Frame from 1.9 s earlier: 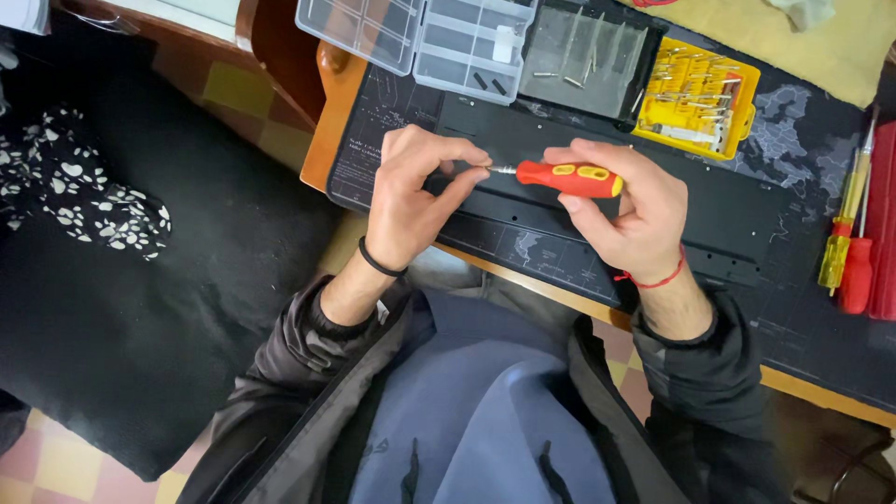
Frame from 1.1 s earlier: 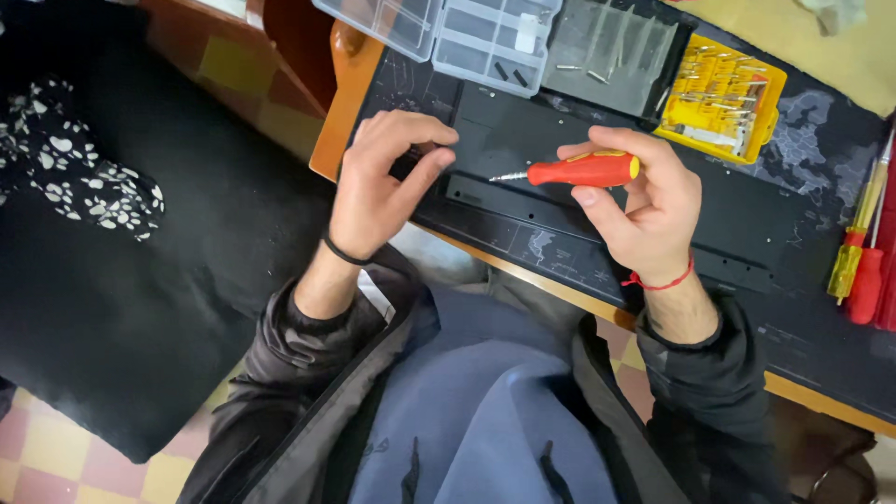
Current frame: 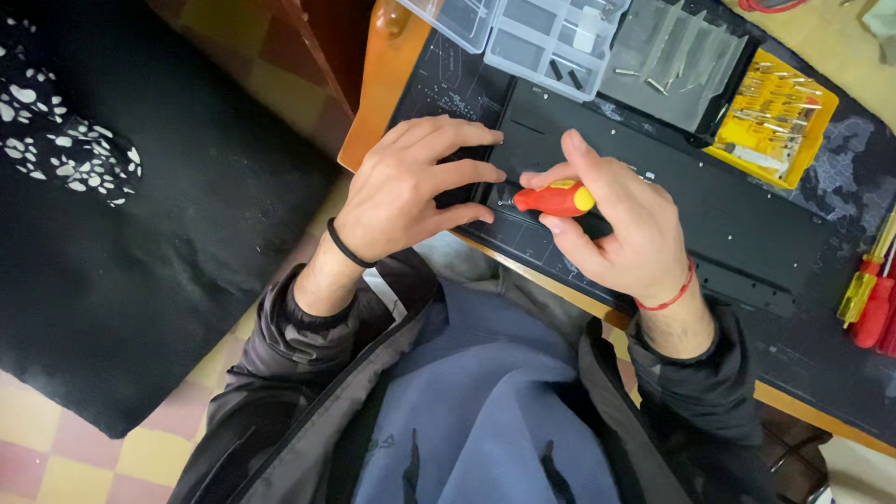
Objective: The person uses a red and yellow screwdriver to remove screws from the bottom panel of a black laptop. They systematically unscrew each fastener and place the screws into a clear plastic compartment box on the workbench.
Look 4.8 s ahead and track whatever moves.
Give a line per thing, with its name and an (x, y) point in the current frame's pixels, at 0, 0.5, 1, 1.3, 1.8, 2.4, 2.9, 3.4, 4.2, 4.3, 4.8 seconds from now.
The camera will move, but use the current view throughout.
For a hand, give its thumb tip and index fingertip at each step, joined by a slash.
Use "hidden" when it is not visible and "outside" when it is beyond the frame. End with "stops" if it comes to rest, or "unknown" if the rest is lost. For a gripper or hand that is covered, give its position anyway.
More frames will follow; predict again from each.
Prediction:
red and yellow screwdriver: (552, 199) (530, 200) (531, 201) (532, 202) (530, 200) (522, 198) stops
right hand: (551, 206)/(566, 139) (541, 194)/(540, 185) (540, 215)/(553, 196) (548, 216)/(555, 196) (512, 220)/(546, 200) (532, 208)/(539, 197) (511, 241)/(548, 213) (529, 211)/(542, 204) (530, 209)/(527, 203) (511, 230)/(539, 213) (508, 230)/(547, 208)

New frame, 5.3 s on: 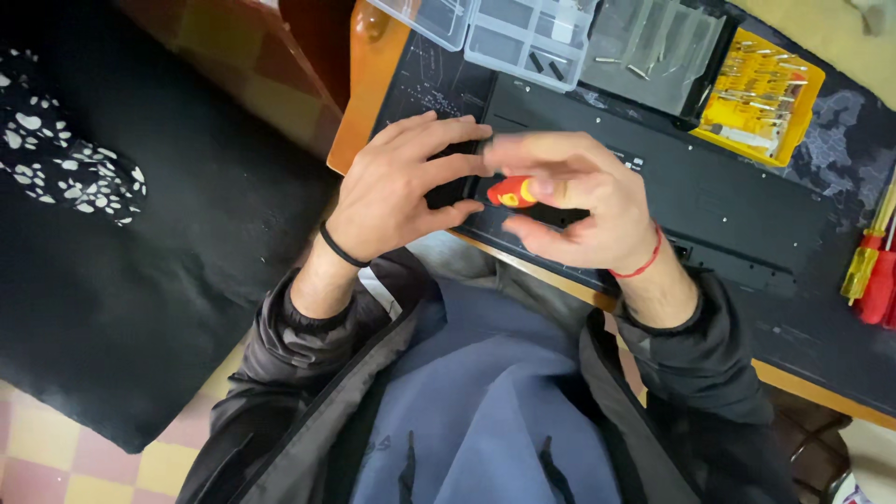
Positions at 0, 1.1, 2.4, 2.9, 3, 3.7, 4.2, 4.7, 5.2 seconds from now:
red and yellow screwdriver: (512, 192) (566, 178) (617, 159) (738, 9) outside outside outside (677, 158) (650, 215)
left hand: (480, 199)/(485, 166) (481, 207)/(486, 175) (487, 208)/(486, 182) (526, 114)/(525, 95) (523, 111)/(527, 94) (516, 126)/(520, 106) (515, 126)/(522, 104) (524, 134)/(535, 129) (559, 236)/(569, 210)
right hand: (508, 215)/(530, 188) (549, 197)/(601, 152) (612, 176)/(655, 129) (725, 35)/outside outside outside outside (675, 175)/(698, 126) (643, 227)/(651, 197)

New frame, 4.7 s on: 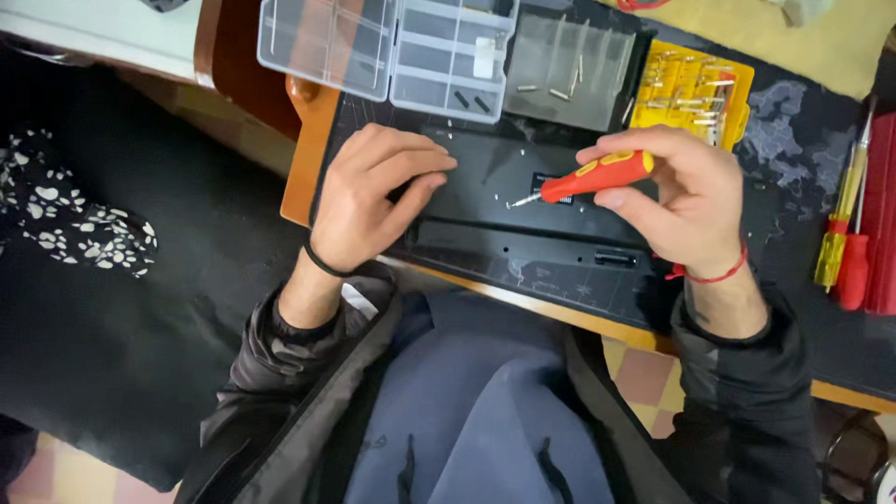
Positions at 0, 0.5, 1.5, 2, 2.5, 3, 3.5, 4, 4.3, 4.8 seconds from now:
red and yellow screwdriver: (592, 176) (577, 232) (593, 225) (581, 242) (568, 240) (560, 241) (561, 238) (552, 247) stops
left hand: (441, 171)/(452, 165) (501, 258)/(504, 234) (513, 230)/(507, 239) (517, 227)/(508, 238) (510, 239)/(498, 253) (498, 247)/(495, 248) (505, 246)/(500, 250) (502, 236)/(497, 246) (488, 235)/(498, 237) (498, 255)/(493, 237)
right hand: (593, 192)/(605, 145) (573, 244)/(574, 215) (594, 232)/(601, 198) (567, 260)/(587, 214) (564, 246)/(571, 204) (560, 248)/(561, 207) (559, 243)/(563, 203) (553, 253)/(547, 218) (552, 249)/(549, 217) (548, 243)/(546, 208)

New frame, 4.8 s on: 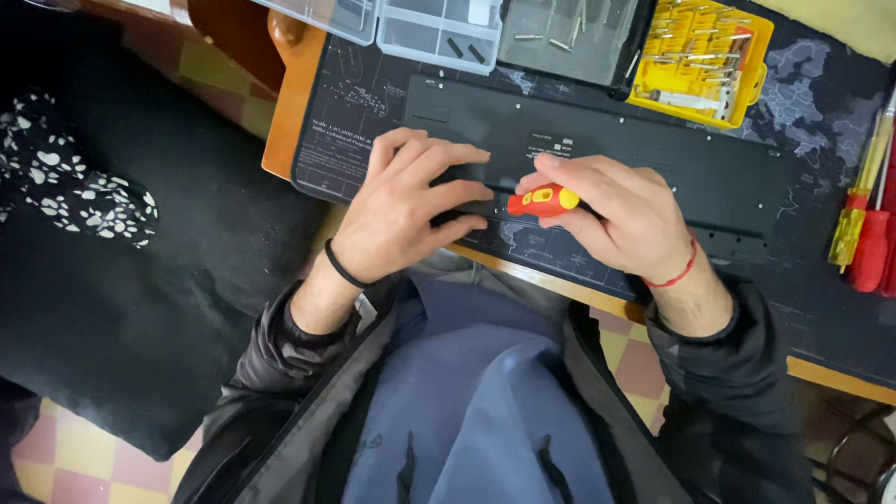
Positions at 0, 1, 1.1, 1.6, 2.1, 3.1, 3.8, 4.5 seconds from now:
red and yellow screwdriver: (540, 202) (517, 209) (515, 210) (506, 209) (517, 212) (516, 210) (510, 217) (512, 201)
right hand: (542, 203)/(540, 160) (509, 213)/(511, 198) (503, 220)/(507, 210) (524, 218)/(509, 213) (507, 237)/(523, 215) (505, 241)/(530, 213) (499, 233)/(513, 220) (514, 211)/(514, 199)

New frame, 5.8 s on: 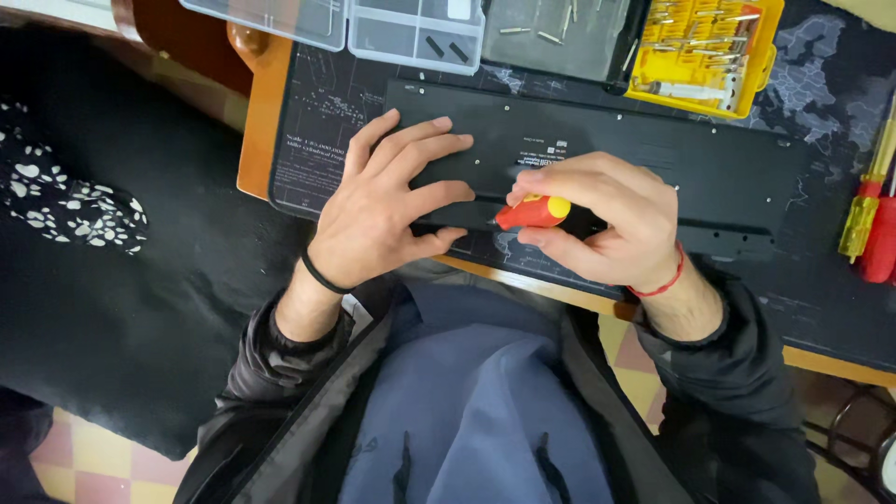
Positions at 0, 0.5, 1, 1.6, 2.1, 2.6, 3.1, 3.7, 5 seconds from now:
red and yellow screwdriver: (533, 213) (510, 222) (498, 227) (517, 226) (561, 214) (590, 180) (608, 17) outside (677, 167)
left hand: (468, 219)/(469, 196) (470, 224)/(469, 195) (477, 225)/(469, 197) (477, 228)/(468, 200) (476, 223)/(472, 199) (476, 227)/(473, 202) (420, 128)/(424, 100) (409, 127)/(417, 93) (413, 131)/(428, 121)
right hand: (515, 222)/(524, 182) (506, 231)/(507, 211) (505, 230)/(497, 210) (500, 239)/(518, 210) (535, 227)/(581, 189) (575, 196)/(625, 147) (618, 43)/outside outside (680, 184)/(700, 132)

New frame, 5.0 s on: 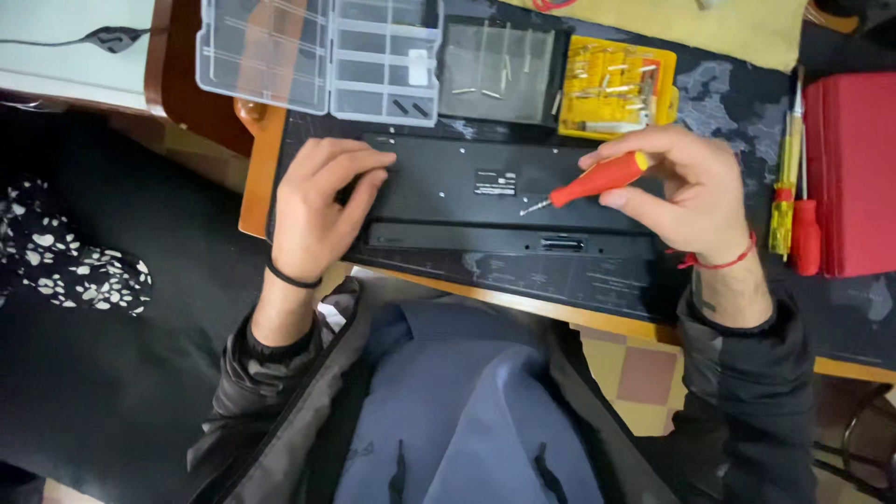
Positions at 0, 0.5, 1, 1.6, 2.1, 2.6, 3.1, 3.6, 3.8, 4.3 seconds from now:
red and yellow screwdriver: (595, 181) (601, 204) (616, 201) (617, 210) (612, 219) (606, 233) (578, 242) (564, 241) (549, 246) (539, 258)
left hand: (379, 168)/(391, 160) (524, 253)/(530, 224) (534, 231)/(535, 233) (539, 235)/(536, 235) (538, 233)/(534, 233) (538, 232)/(535, 236) (534, 242)/(532, 248) (518, 253)/(522, 233) (510, 256)/(509, 230) (509, 222)/(498, 223)
right hand: (599, 195)/(607, 152) (606, 216)/(614, 181) (621, 213)/(630, 173) (620, 227)/(628, 186) (620, 221)/(616, 186) (592, 253)/(607, 215) (574, 255)/(572, 223) (559, 256)/(554, 218) (548, 247)/(540, 229) (532, 259)/(530, 251)

